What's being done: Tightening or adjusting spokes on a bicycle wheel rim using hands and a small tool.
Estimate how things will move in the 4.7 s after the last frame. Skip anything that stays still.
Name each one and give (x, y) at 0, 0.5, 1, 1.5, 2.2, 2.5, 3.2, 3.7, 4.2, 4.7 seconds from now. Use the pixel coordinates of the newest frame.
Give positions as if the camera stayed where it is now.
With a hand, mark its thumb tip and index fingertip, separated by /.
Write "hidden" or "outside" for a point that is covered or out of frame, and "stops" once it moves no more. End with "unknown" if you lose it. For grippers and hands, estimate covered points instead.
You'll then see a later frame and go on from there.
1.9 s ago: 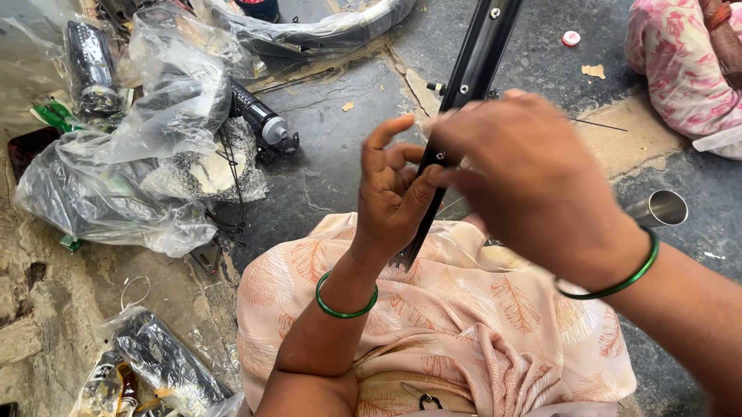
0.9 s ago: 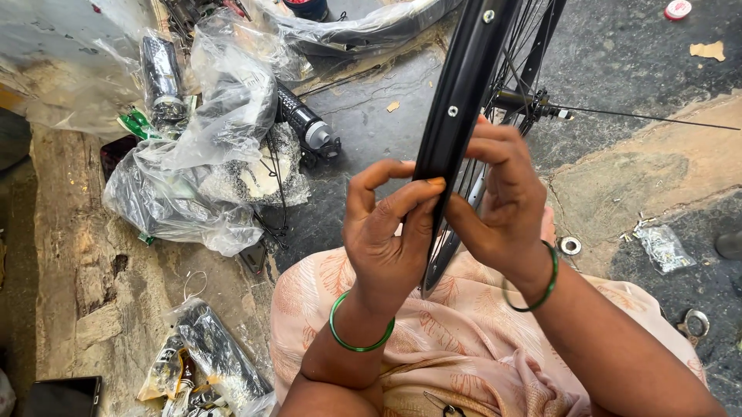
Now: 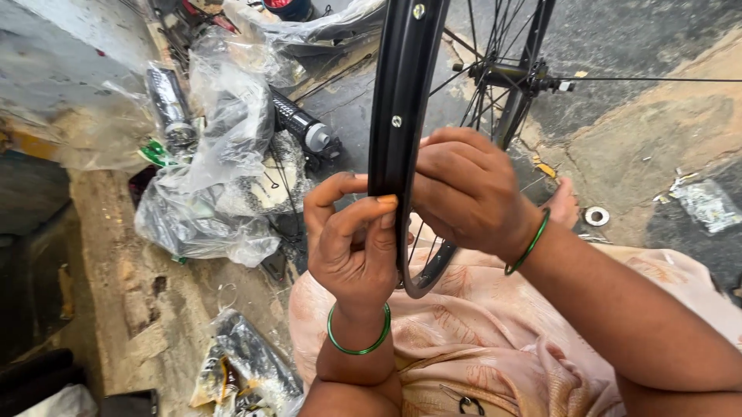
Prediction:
black spoked bicycle wheel: (493, 79) (509, 80) (512, 78) (519, 83) (488, 99) (479, 89) (457, 151) (465, 144) (463, 135) (449, 130)
left hand: (391, 207)/(386, 199) (384, 207)/(384, 196) (385, 208)/(379, 198) (379, 203)/(375, 192) (367, 219)/(336, 174) (394, 237)/(351, 204) (353, 211)/(342, 192) (352, 207)/(360, 189) (354, 209)/(360, 191) (385, 208)/(375, 186)
right hand: (397, 188)/(390, 171) (402, 201)/(409, 143) (392, 175)/(409, 175) (399, 192)/(401, 174) (377, 171)/(384, 149) (384, 134)/(391, 116) (597, 118)/(657, 64) (576, 76)/(582, 54) (559, 50)/(558, 34) (380, 234)/(395, 174)

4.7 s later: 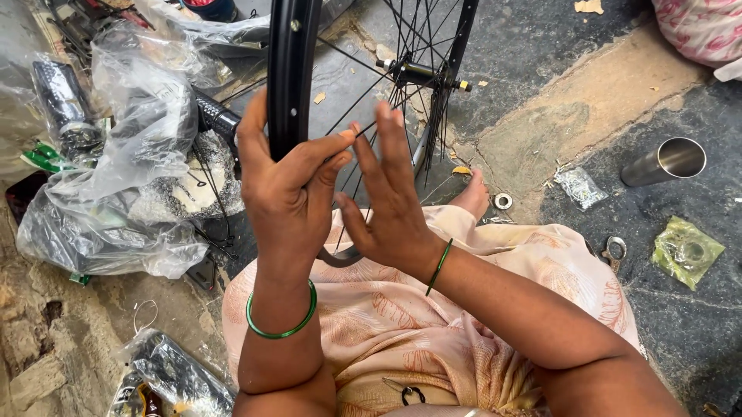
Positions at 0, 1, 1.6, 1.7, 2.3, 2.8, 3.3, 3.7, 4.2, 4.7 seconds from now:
black spoked bicycle wheel: (410, 75) (409, 84) (413, 93) (413, 98) (396, 82) (381, 79) (379, 93) (372, 102) (388, 116) (401, 73)
left hand: (353, 152)/(344, 130) (341, 145)/(333, 131) (342, 134)/(334, 112) (346, 134)/(337, 111) (320, 162)/(308, 87) (338, 152)/(365, 117) (354, 160)/(369, 118) (348, 160)/(363, 127) (319, 160)/(334, 126) (234, 254)/(244, 221)
right hand: (341, 194)/(359, 128) (413, 140)/(414, 113) (409, 196)/(409, 193) (404, 186)/(398, 182) (400, 112)/(399, 104) (386, 122)/(390, 116) (396, 149)/(407, 138) (382, 205)/(375, 206) (381, 200)/(364, 181) (545, 150)/(546, 140)

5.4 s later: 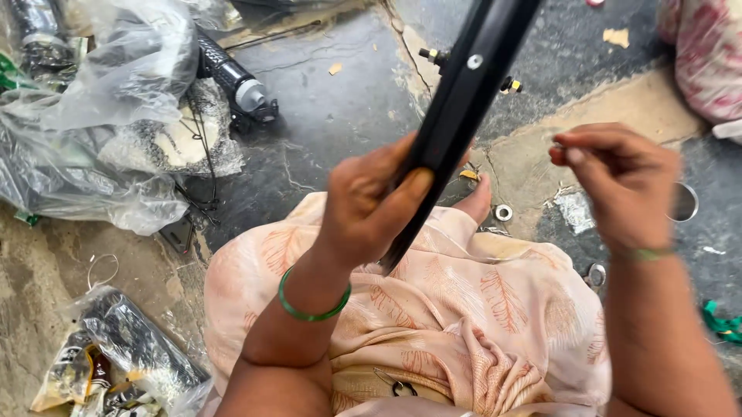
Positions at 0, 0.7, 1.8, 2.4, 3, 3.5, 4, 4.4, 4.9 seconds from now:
black spoked bicycle wheel: (470, 75) (426, 89) (459, 99) (490, 99) (522, 92) (531, 95) (539, 97) (534, 98) (534, 103)
left hand: (420, 177)/(434, 126) (422, 154)/(437, 108) (436, 190)/(433, 173) (454, 164)/(458, 156) (465, 190)/(466, 171) (468, 191)/(475, 173) (465, 192)/(481, 182) (465, 198)/(478, 178) (470, 202)/(477, 183)
right hand: (572, 150)/(569, 141) (419, 133)/(389, 95) (407, 182)/(408, 159) (484, 152)/(474, 138) (460, 171)/(472, 165) (462, 179)/(475, 166) (477, 184)/(470, 160) (461, 173)/(490, 181) (466, 179)/(476, 175)

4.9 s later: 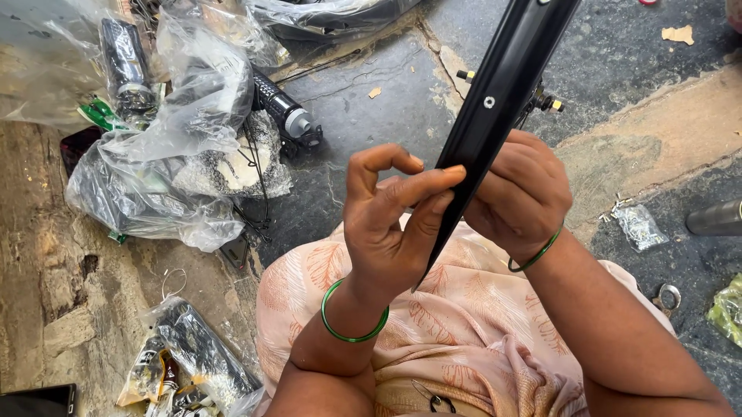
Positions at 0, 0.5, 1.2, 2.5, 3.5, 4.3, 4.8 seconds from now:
black spoked bicycle wheel: (504, 90) (499, 89) (487, 99) (488, 101) (484, 55) (486, 65) (458, 81)
small silver spoke nipple: hidden hidden hidden hidden (605, 187) (500, 178) hidden
left hand: (446, 192)/(449, 173) (443, 188)/(451, 172) (420, 181)/(429, 158) (442, 208)/(452, 179) (369, 204)/(371, 186) (463, 169)/(471, 140) (458, 182)/(464, 148)
right hand: (448, 171)/(458, 167) (451, 170)/(448, 152) (451, 157)/(446, 149) (493, 79)/(505, 82) (603, 187)/(614, 183) (536, 184)/(528, 175) (431, 183)/(407, 143)

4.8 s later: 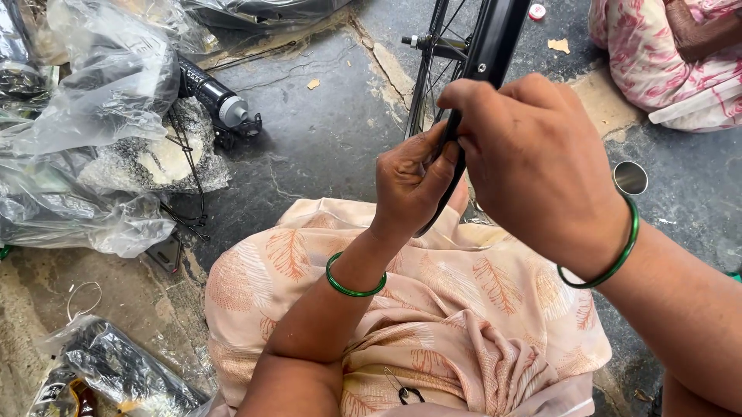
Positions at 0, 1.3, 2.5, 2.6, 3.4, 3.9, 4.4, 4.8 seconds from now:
black spoked bicycle wheel: (470, 52) (476, 59) (461, 71) (469, 70) (483, 61) (486, 67) (499, 66) (501, 72)
small silver spoke nipple: hidden hidden hidden (427, 157) hidden hidden (455, 165) (449, 164)
left hand: (455, 150)/(457, 121) (460, 173)/(437, 146) (421, 156)/(410, 127) (435, 155)/(409, 115) (447, 172)/(446, 155) (441, 175)/(439, 164) (452, 181)/(445, 165) (448, 181)/(455, 163)
right hand: (456, 140)/(444, 99) (431, 164)/(428, 132) (458, 133)/(445, 104) (448, 145)/(435, 116) (450, 160)/(455, 124) (432, 153)/(462, 161) (438, 164)/(452, 155) (454, 160)/(446, 144)

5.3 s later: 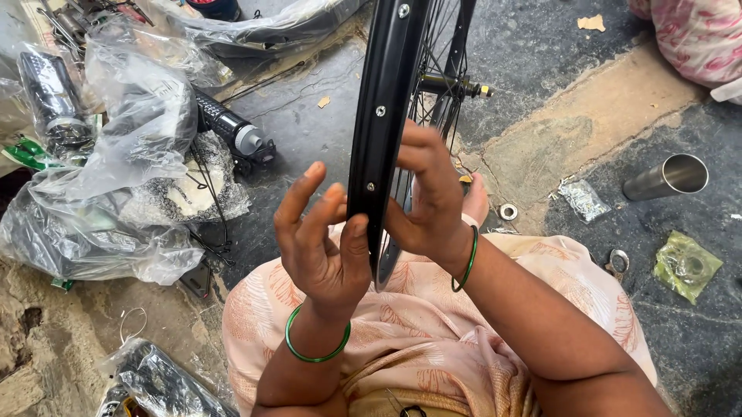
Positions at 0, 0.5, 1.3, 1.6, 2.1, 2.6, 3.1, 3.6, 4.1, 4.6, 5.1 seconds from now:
black spoked bicycle wheel: (427, 86) (413, 75) (422, 72) (428, 68) (425, 65) (422, 72) (419, 71) (415, 72) (421, 76) (424, 78) (421, 83)
left hand: (361, 217)/(333, 189) (372, 223)/(328, 181) (334, 137)/(299, 100) (335, 124)/(355, 109) (366, 130)/(362, 120) (355, 124)/(350, 111) (365, 130)/(357, 116) (364, 132)/(356, 116) (369, 134)/(361, 118) (362, 127)/(354, 113) (377, 127)/(372, 113)
right hand: (369, 177)/(386, 161) (359, 122)/(360, 116) (423, 192)/(421, 169) (428, 173)/(419, 145) (387, 160)/(389, 94) (419, 173)/(428, 168) (438, 181)/(455, 184) (415, 158)/(428, 159) (417, 130)/(426, 105) (432, 174)/(440, 166) (427, 186)/(426, 200)

